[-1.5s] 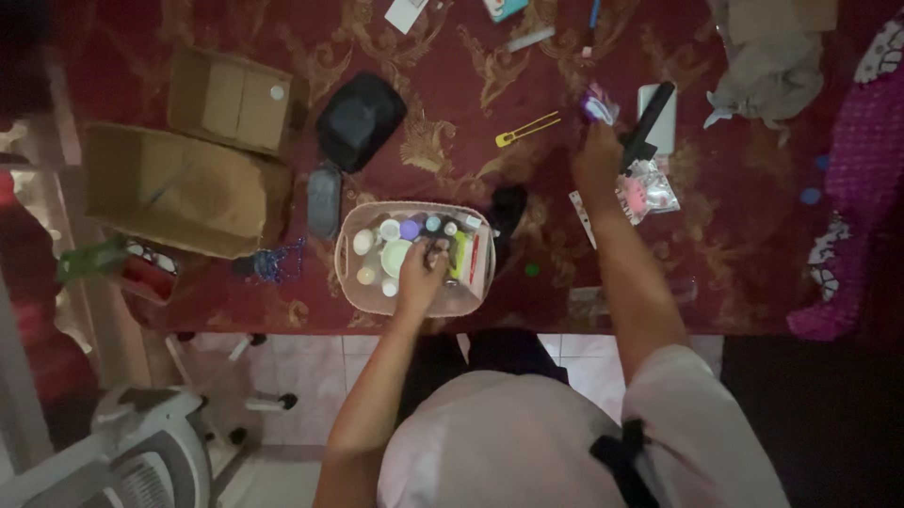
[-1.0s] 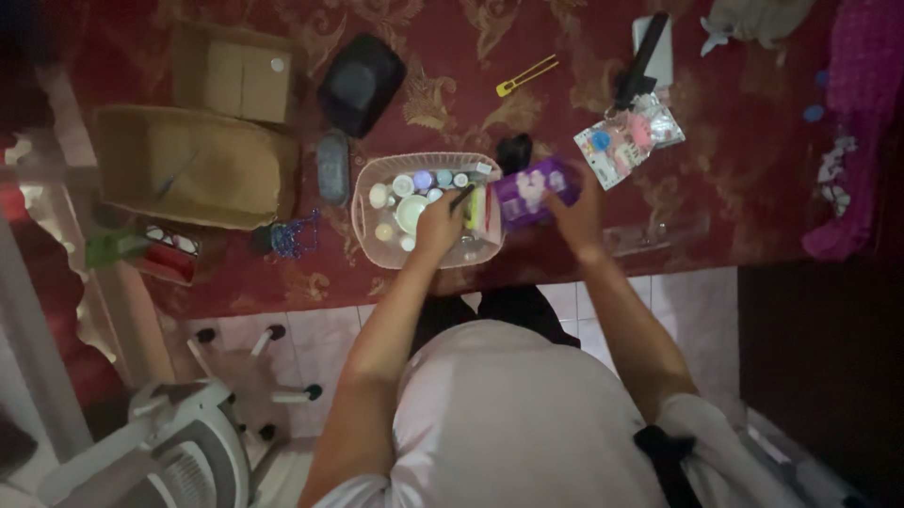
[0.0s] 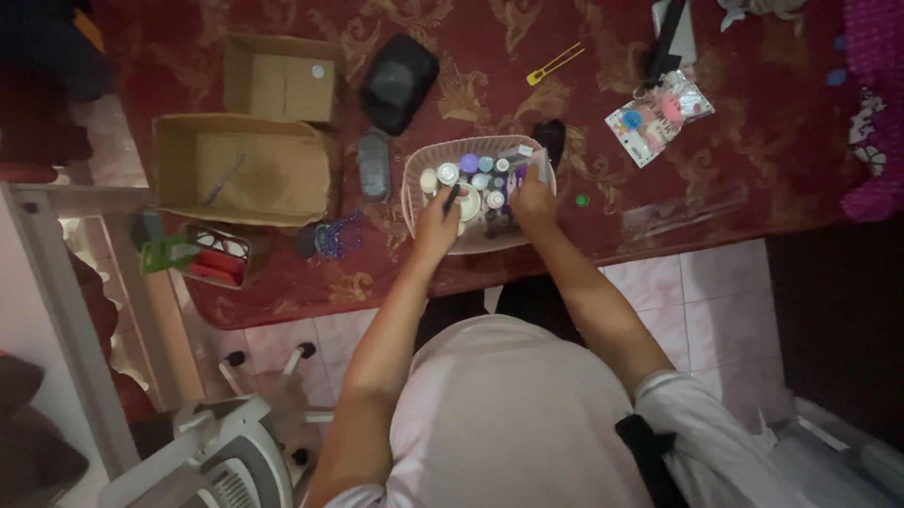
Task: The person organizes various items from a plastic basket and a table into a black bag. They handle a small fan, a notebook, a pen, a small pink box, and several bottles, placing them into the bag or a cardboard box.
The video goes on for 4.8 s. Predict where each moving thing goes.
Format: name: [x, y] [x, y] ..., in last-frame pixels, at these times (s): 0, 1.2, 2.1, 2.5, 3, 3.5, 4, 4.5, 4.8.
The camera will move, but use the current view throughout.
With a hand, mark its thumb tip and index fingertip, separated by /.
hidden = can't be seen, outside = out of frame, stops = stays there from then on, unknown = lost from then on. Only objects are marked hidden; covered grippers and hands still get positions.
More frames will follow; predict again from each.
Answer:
black pen: [451, 199] [488, 207] [451, 194] [438, 179] [454, 167] [463, 165] [445, 127] [460, 82] [474, 72]
yellow tweezer-like tool: [554, 63] [554, 63] [554, 63] [553, 78] [528, 137] hidden hidden hidden hidden
small translucent gray stick: outside outside outside outside outside outside outside [531, 14] outside
left hand: [457, 201]/[463, 191] [483, 222]/[487, 188] [457, 200]/[457, 179] [447, 182]/[439, 163] [465, 170]/[468, 158] [472, 169]/[473, 159] [456, 131]/[452, 125] [464, 88]/[440, 91] [485, 76]/[451, 69]
right hand: [518, 188]/[533, 170] [507, 196]/[509, 171] [548, 81]/[547, 66] [537, 85]/[537, 79] [525, 139]/[526, 125] [504, 141]/[503, 132] [558, 7]/outside [535, 27]/[541, 13] outside

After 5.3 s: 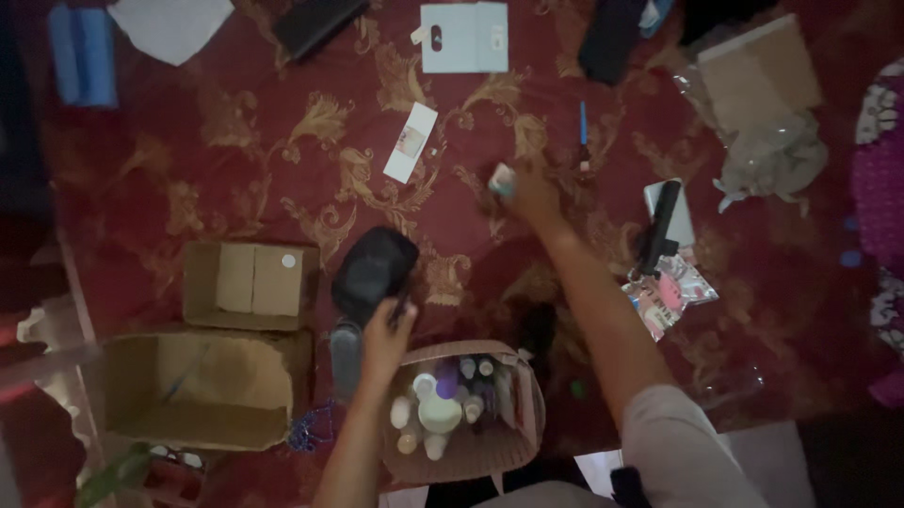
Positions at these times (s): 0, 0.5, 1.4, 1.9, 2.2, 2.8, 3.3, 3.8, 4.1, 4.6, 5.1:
black pen: [400, 305] [386, 387] [389, 456] [391, 467] [406, 461] [451, 473] [430, 441] [488, 471] [498, 419] [487, 375] hidden
small translucent gray stick: hidden hidden hidden hidden [476, 451] [466, 486] [474, 469] [481, 465] [481, 465] [481, 465] hidden
small teal box: [503, 182] [604, 355] [503, 418] [506, 427] stops
left hand: [412, 311]/[403, 307] [405, 392]/[399, 373] [406, 469]/[396, 454] [406, 484]/[401, 469] [422, 477]/[411, 457] [467, 495]/[459, 478] [413, 447]/[446, 455] [433, 467]/[445, 448] [409, 475]/[414, 458] [407, 483]/[410, 467] [439, 463]/[444, 447]
right hand: [508, 194]/[517, 171] [617, 355]/[600, 348] [512, 409]/[528, 396] [508, 430]/[522, 422] [489, 449]/[490, 443] [471, 490]/[462, 476] [484, 470]/[486, 451] [506, 469]/[507, 457] [504, 425]/[507, 412] [488, 377]/[486, 365] [513, 363]/[515, 353]

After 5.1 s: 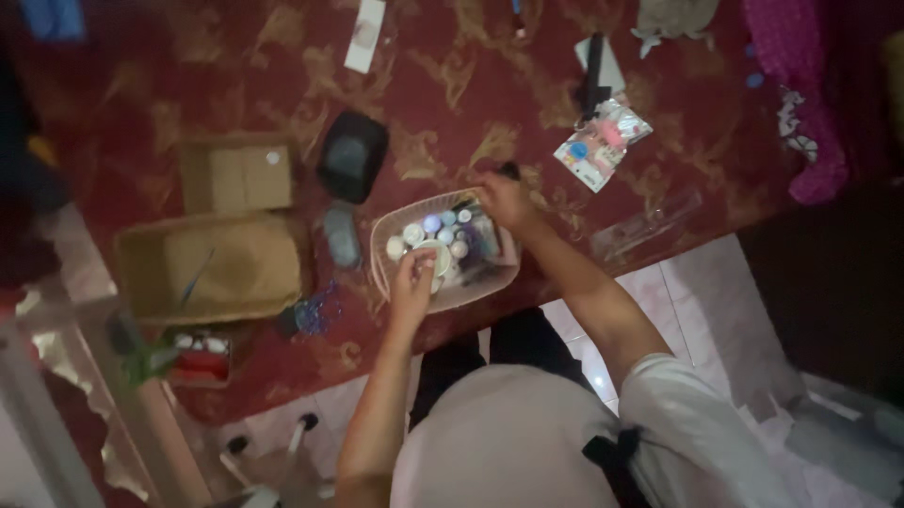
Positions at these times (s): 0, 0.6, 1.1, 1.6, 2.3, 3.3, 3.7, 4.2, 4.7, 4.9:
blue-handled brush: [517, 14] [517, 14] [538, 74] [558, 122] [486, 209] [457, 206] hidden hidden hidden hidden
left hand: [430, 261]/[432, 252] [464, 138]/[462, 135] [541, 87]/[539, 52] [532, 136]/[530, 126] [433, 227]/[426, 216] [439, 240]/[432, 228] [434, 221]/[427, 208] [433, 208]/[426, 196] [423, 116]/[412, 93] [422, 108]/[401, 77]
right hand: [481, 189]/[481, 181] [502, 33]/[497, 23] [552, 93]/[554, 93] [546, 121]/[545, 111] [495, 206]/[502, 195] [457, 200]/[460, 200] [463, 200]/[465, 201] [461, 200]/[467, 199] [471, 69]/[469, 62] [459, 33]/[454, 26]

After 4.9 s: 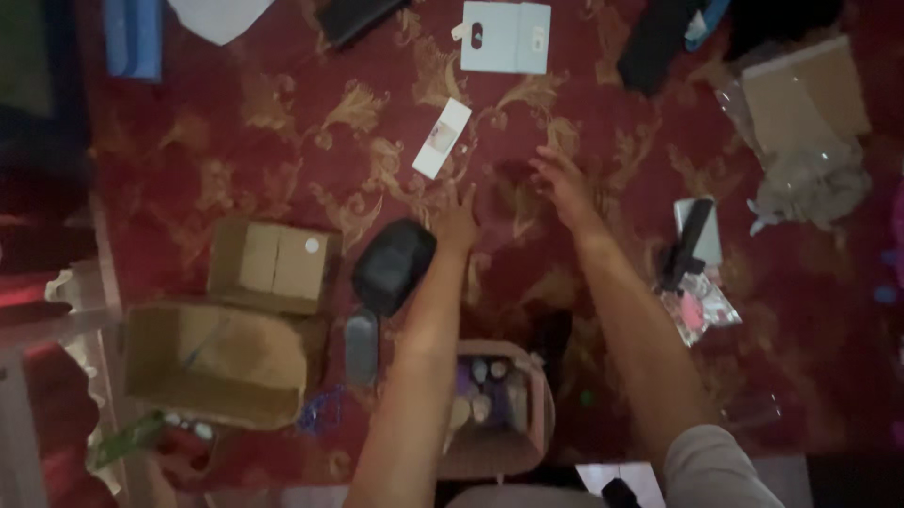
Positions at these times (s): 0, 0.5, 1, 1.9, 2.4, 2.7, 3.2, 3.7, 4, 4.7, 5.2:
pale blue flat card package: [506, 38] [504, 31] [606, 197] [483, 441] [527, 476] [512, 496] [420, 412] [433, 367] [436, 368] [439, 362] [455, 392]
left hand: [482, 226]/[468, 188] [486, 228]/[470, 183] [486, 218]/[473, 184] [432, 422]/[429, 398] [390, 415]/[393, 399] [386, 416]/[390, 403] [376, 423]/[378, 410] [377, 434]/[379, 421] [381, 443]/[383, 430] [406, 447]/[405, 435] [431, 453]/[396, 411]
right hand: [545, 165]/[541, 152] [525, 79]/[532, 61] [631, 245]/[633, 226] [527, 467]/[539, 436] [568, 499]/[580, 485] outside [456, 402]/[451, 395] [456, 367]/[460, 360] [458, 370]/[450, 353] [464, 359]/[455, 352] [516, 430]/[516, 416]

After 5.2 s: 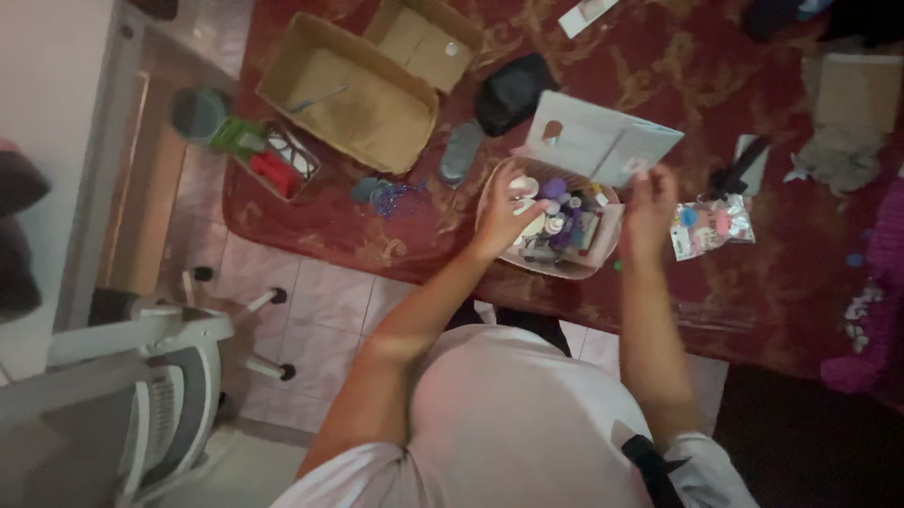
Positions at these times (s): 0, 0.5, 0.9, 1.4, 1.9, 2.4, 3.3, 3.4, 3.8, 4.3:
pale blue flat card package: [599, 140] [580, 169] [561, 153] [539, 167] [555, 174] stops
gray zippered glasses case: [459, 152] [459, 152] [465, 143] [464, 147] [467, 159] [471, 254] [345, 330] [324, 324] [296, 322] [338, 328]
left hand: [541, 204]/[517, 171] [545, 175]/[553, 159] [463, 160]/[460, 144] [474, 168]/[449, 130] [483, 179]/[460, 150] [449, 270]/[469, 243] [322, 360]/[319, 333] [301, 359]/[306, 335] [267, 367]/[244, 341] [345, 369]/[300, 335]
right hand: [639, 176]/[643, 166] [611, 179]/[622, 157] [594, 154]/[592, 149] [562, 167]/[562, 157] [556, 183]/[555, 172] [504, 263]/[489, 255] [404, 377]/[396, 367] [386, 369]/[387, 368] [342, 360]/[345, 369] [316, 309]/[318, 290]

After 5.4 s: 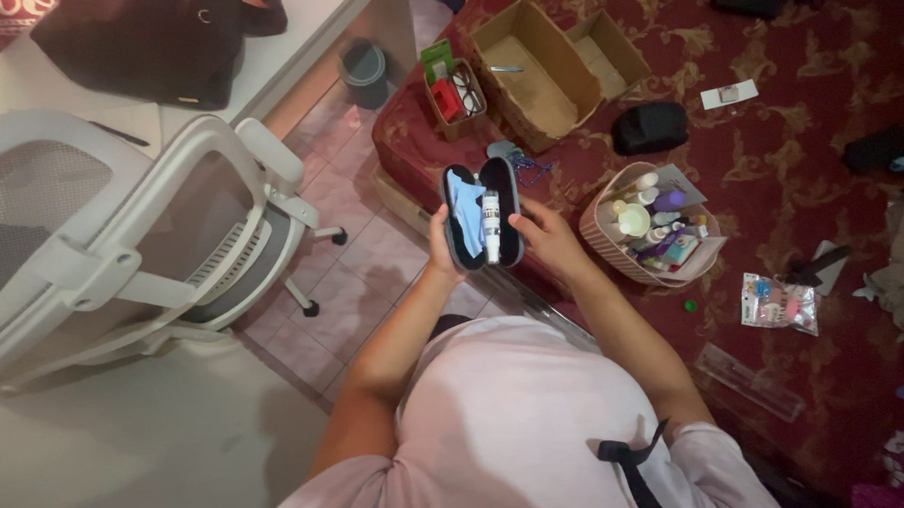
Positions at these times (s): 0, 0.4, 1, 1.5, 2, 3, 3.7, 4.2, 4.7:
gray zippered glasses case: [482, 214] [481, 209] [516, 205] [506, 201] [510, 200] [493, 214] [496, 251] [492, 231] [469, 200]
left hand: [443, 206]/[478, 195] [454, 204]/[483, 196] [479, 196]/[512, 190] [469, 192]/[501, 186] [467, 192]/[499, 186] [477, 195]/[503, 209] [507, 230]/[514, 247] [494, 215]/[488, 223] [447, 191]/[469, 196]
right hand: [512, 218]/[502, 200] [484, 215]/[506, 190] [538, 211]/[555, 184] [532, 206]/[544, 182] [551, 205]/[550, 180] [524, 204]/[521, 194] [535, 230]/[527, 230] [540, 218]/[544, 213] [498, 242]/[498, 238]

